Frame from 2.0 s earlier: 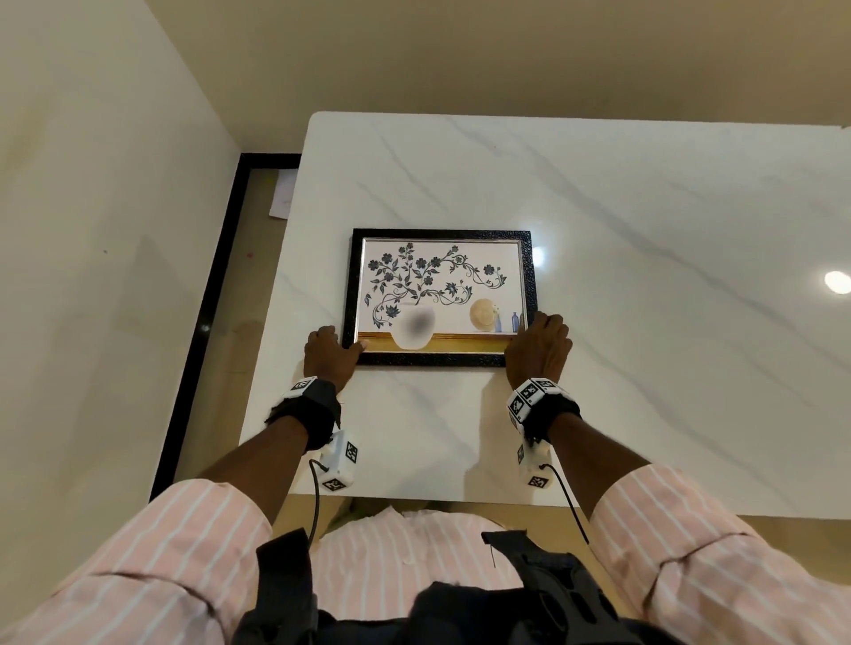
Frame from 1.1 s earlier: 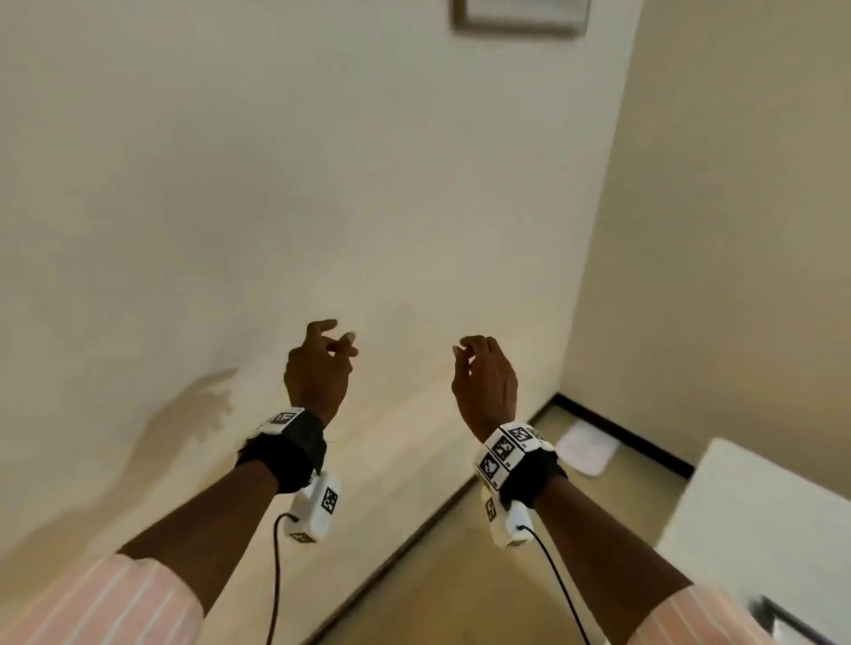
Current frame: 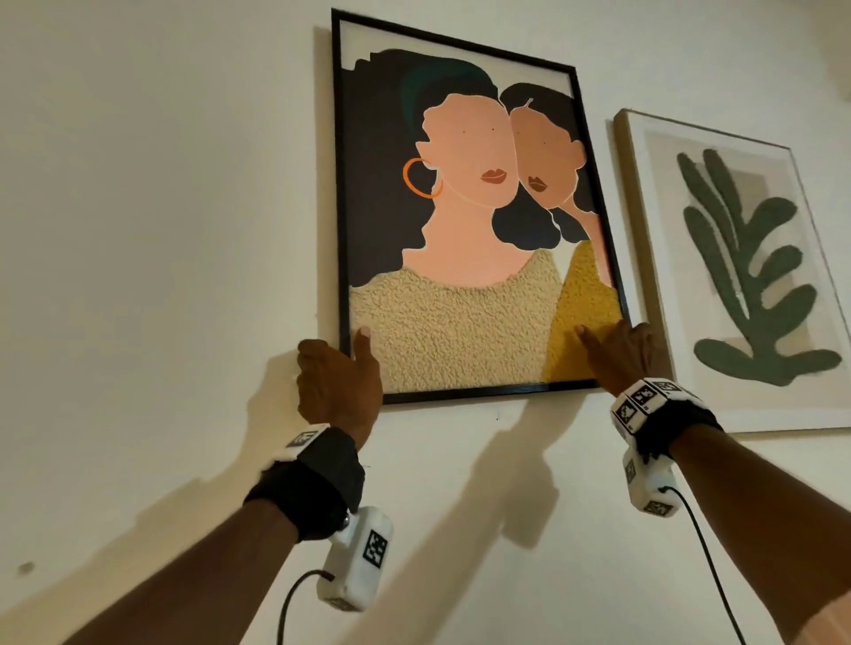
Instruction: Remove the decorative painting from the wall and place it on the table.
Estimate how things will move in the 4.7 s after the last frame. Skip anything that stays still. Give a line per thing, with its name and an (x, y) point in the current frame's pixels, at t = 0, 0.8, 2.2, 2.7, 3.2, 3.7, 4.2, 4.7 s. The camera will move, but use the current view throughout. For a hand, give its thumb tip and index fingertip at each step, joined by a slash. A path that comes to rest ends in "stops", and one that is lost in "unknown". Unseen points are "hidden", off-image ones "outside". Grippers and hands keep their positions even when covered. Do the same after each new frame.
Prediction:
black-framed painting of two women: (476, 213) (502, 171) hidden hidden hidden hidden hidden hidden
left hand: (362, 327)/(317, 345) (325, 273)/(324, 313) outside unknown
right hand: (578, 329)/(624, 330) (679, 260)/(678, 302) unknown

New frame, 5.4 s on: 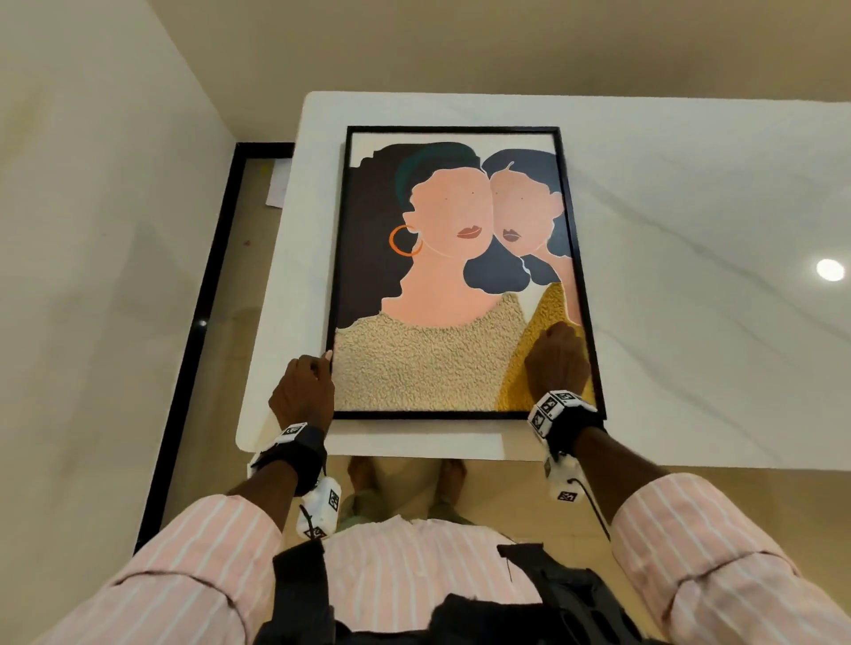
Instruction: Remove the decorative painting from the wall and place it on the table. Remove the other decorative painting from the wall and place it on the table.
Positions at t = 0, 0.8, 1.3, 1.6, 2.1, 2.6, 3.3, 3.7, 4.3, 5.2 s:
left hand: (322, 353)/(318, 369) (80, 490)/(91, 510) (29, 430)/(33, 448) (32, 330)/(30, 346) (53, 191)/(62, 200) outside unknown
right hand: (547, 336)/(553, 341) (149, 423)/(166, 414) (116, 372)/(148, 359) (130, 292)/(156, 293) (115, 180)/(132, 188) outside unknown

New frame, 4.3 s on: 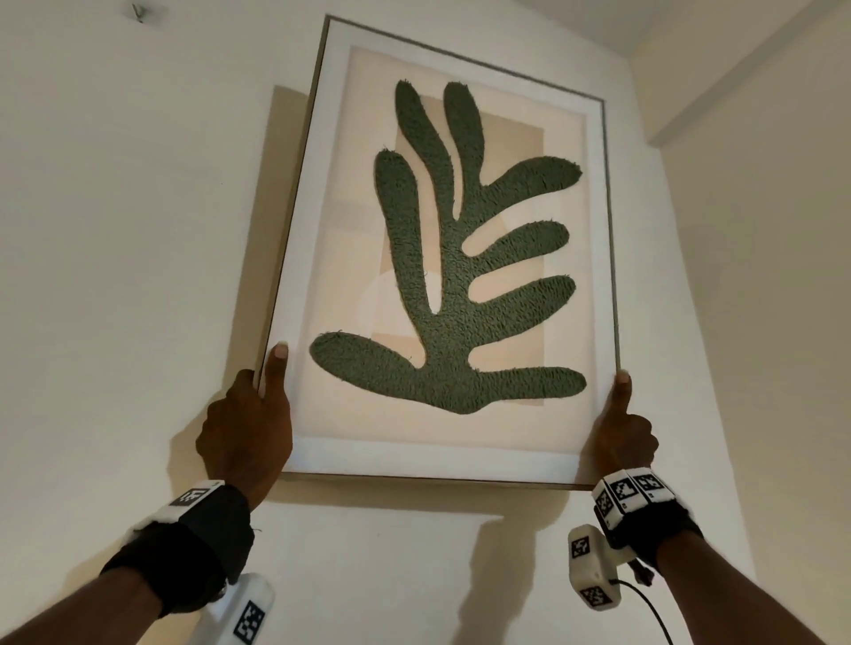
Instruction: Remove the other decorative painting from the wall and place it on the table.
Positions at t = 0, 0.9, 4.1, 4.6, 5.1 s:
framed green leaf painting: (456, 263) (628, 366) hidden hidden hidden
left hand: (275, 348)/(269, 391) (397, 406)/(395, 482) unknown
right hand: (619, 386)/(626, 398) outside unknown

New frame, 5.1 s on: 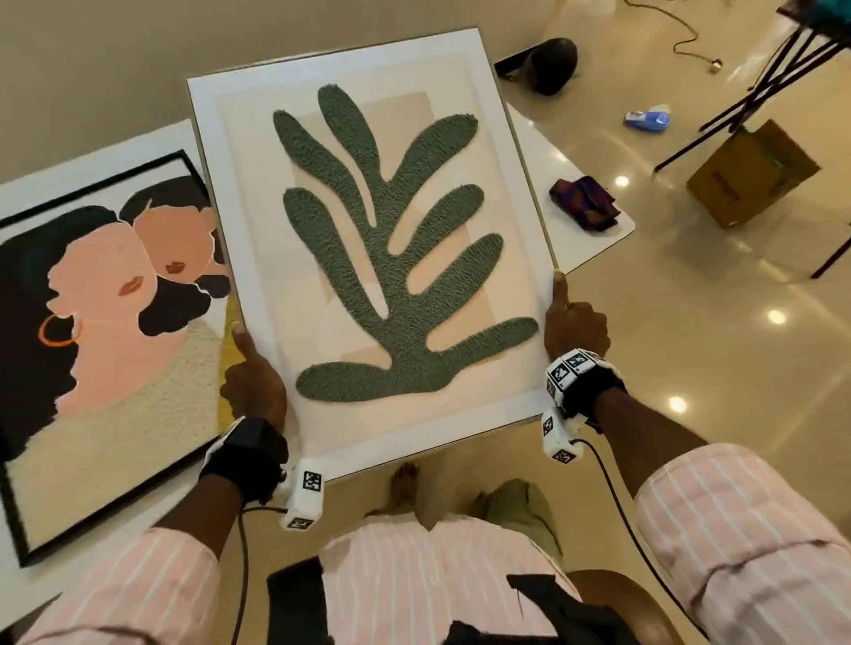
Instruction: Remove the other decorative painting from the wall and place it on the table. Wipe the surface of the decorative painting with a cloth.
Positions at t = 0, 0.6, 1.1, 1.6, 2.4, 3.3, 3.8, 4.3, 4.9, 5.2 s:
framed green leaf painting: (379, 253) (475, 301) (457, 325) (479, 371) (497, 412) (490, 399) (498, 404) (495, 399) stops
folded purple and red cloth: (585, 203) (585, 203) (585, 203) (585, 203) (585, 203) (502, 258) (392, 329) (369, 329) (394, 317) (391, 325)
left hand: (239, 362)/(202, 351) (383, 401)/(387, 429) (388, 436)/(386, 453) (399, 475)/(388, 470) (513, 358)/(479, 348) (404, 376)/(346, 389) (400, 389)/(352, 393) (397, 376)/(339, 376) (412, 377)/(342, 377) (412, 377)/(346, 374)
right hand: (561, 276)/(565, 315) (627, 296)/(622, 335) unknown

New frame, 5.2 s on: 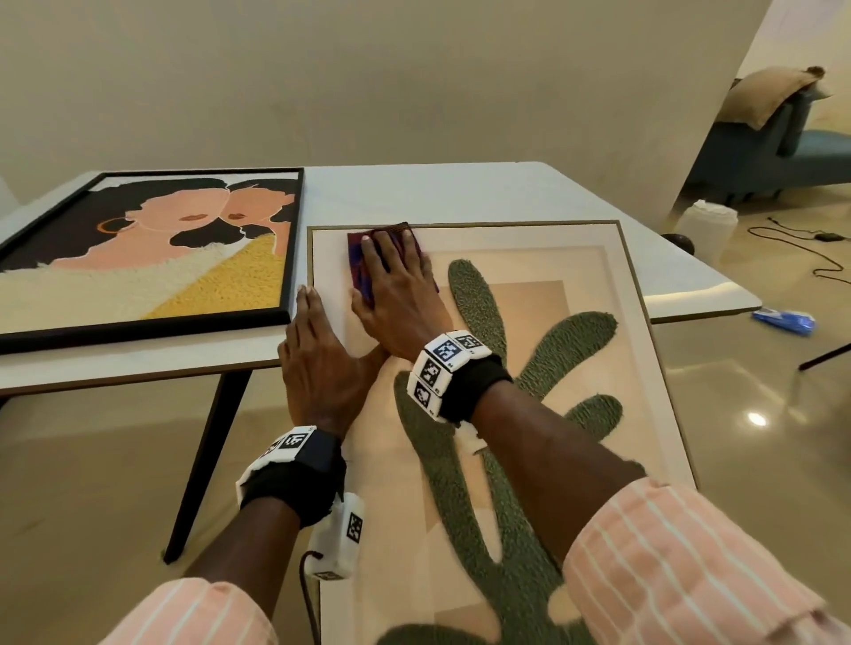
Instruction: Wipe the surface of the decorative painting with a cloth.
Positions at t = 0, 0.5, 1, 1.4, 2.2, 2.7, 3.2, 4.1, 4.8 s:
framed green leaf painting: (489, 428) (491, 422) (492, 417) (496, 420) (498, 439) (491, 430) (489, 432) (503, 445) (505, 448)
folded purple and red cloth: (387, 261) (376, 263) (398, 257) (428, 256) (485, 248) (551, 241) (575, 246) (406, 292) (486, 297)
left hand: (387, 334)/(308, 291) (372, 330)/(311, 293) (406, 340)/(319, 290) (408, 334)/(316, 286) (394, 323)/(306, 299) (393, 320)/(308, 296) (394, 323)/(308, 296) (361, 341)/(312, 327) (432, 383)/(326, 327)
right hand: (354, 293)/(369, 239) (334, 292)/(352, 242) (380, 291)/(380, 238) (402, 289)/(409, 238) (455, 272)/(471, 229) (523, 267)/(537, 223) (556, 271)/(562, 230) (386, 335)/(385, 286) (484, 341)/(484, 290)

